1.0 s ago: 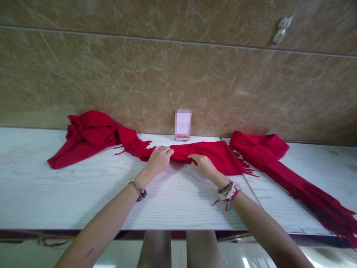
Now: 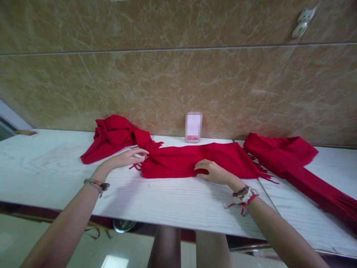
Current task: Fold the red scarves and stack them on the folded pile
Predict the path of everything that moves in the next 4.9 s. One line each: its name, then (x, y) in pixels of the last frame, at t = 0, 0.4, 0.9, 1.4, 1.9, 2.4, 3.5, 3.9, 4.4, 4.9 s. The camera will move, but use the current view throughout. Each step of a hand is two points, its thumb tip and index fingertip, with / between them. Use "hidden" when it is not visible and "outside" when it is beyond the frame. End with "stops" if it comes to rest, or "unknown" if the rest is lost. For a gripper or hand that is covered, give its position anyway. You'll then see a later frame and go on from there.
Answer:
right hand: (198, 173)/(193, 171) (199, 172)/(192, 171) (197, 170)/(190, 169) (197, 170)/(189, 169) (197, 171)/(189, 170) (198, 175)/(189, 175) (200, 165)/(198, 156) (210, 156)/(208, 150) (228, 146)/(226, 147) (230, 144)/(228, 143)

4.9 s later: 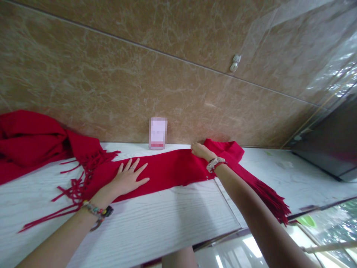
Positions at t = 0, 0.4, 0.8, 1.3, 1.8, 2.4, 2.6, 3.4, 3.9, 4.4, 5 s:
red fringed scarf: (162, 170) (162, 171) (162, 172) (162, 172) (162, 172) (162, 172) (164, 174) (165, 176) (165, 173) (161, 171) (164, 170)
right hand: (192, 149)/(191, 148) (186, 149)/(185, 150) (181, 157)/(178, 155) (184, 162)/(181, 161) (185, 166)/(182, 161) (183, 175)/(178, 164) (185, 175)/(180, 169) (197, 178)/(191, 176) (197, 175)/(193, 179) (197, 174)/(193, 176) (191, 172)/(189, 173)

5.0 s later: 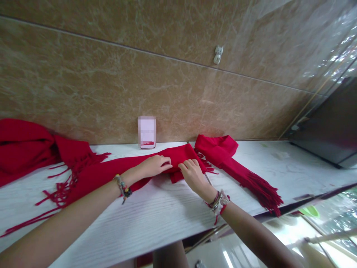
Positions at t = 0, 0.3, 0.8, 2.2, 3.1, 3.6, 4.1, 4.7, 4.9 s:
left hand: (170, 163)/(169, 167) (171, 146)/(171, 147) (174, 149)/(173, 150) (173, 185)/(175, 173) (167, 174)/(172, 177) (168, 173)/(172, 173) (159, 179)/(175, 174) (172, 194)/(177, 179) (172, 196)/(178, 180)
right hand: (180, 169)/(179, 170) (179, 172)/(180, 175) (173, 174)/(174, 178) (187, 180)/(180, 170) (189, 174)/(186, 173) (193, 166)/(189, 170) (201, 172)/(193, 171) (185, 152)/(179, 152) (174, 149)/(171, 150)

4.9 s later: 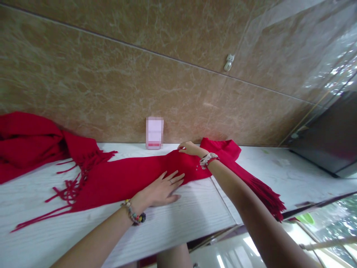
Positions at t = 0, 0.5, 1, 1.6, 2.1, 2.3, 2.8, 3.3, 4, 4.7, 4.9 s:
red fringed scarf: (155, 171) (155, 170) (155, 170) (160, 171) (160, 171) (160, 171) (154, 172) (160, 172) (167, 169) stops
left hand: (179, 198)/(185, 181) (179, 201)/(186, 182) (180, 202)/(184, 183) (162, 171)/(156, 162) (155, 168)/(148, 159) (155, 169)/(148, 159) (141, 170)/(137, 161) (116, 169)/(120, 169) (108, 168)/(112, 171) (111, 166)/(112, 169) (105, 152)/(108, 154)
right hand: (180, 151)/(177, 151) (179, 149)/(175, 147) (182, 150)/(179, 149) (182, 163)/(180, 155) (170, 167)/(167, 158) (186, 162)/(183, 156) (167, 163)/(166, 155) (149, 162)/(149, 153) (143, 175)/(139, 167) stops

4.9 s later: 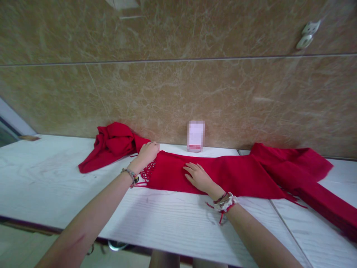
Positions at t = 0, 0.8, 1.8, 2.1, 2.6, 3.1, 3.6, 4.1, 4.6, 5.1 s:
red fringed scarf: (209, 173) (208, 174) (203, 174) (203, 175) stops
left hand: (157, 151)/(159, 153) (161, 165)/(165, 160) (147, 187)/(152, 185) (149, 186)/(153, 184) (146, 180)/(151, 185) (145, 181)/(151, 186) (143, 189)/(150, 195) (162, 176)/(166, 171) (161, 195)/(162, 167) (172, 172)/(172, 161)
right hand: (186, 175)/(182, 168) (184, 176)/(183, 166) (171, 190)/(171, 192) (172, 187)/(172, 190) (171, 184)/(169, 185) (172, 184)/(168, 184) (170, 192)/(167, 195) (172, 186)/(168, 181) (171, 192)/(177, 171) (176, 177)/(183, 162)

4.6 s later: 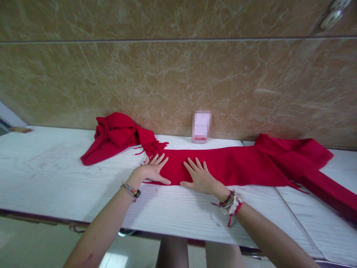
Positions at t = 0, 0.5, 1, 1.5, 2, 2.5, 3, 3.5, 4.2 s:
red fringed scarf: (212, 166) (212, 166) (212, 166) (212, 166) (212, 165) (220, 164) (261, 160) (253, 172) (197, 171)
left hand: (169, 185)/(167, 159) (178, 164)/(177, 153) (176, 163)/(172, 152) (186, 154)/(190, 149) (194, 151)/(192, 150) (201, 143)/(200, 141) (257, 130)/(257, 127) (251, 156)/(247, 146) (184, 151)/(185, 143)
right hand: (179, 182)/(183, 162) (183, 168)/(189, 153) (202, 162)/(208, 151) (196, 182)/(191, 180) (200, 183)/(199, 183) (209, 177)/(206, 177) (300, 169)/(282, 163) (275, 174)/(266, 160) (200, 153)/(196, 143)

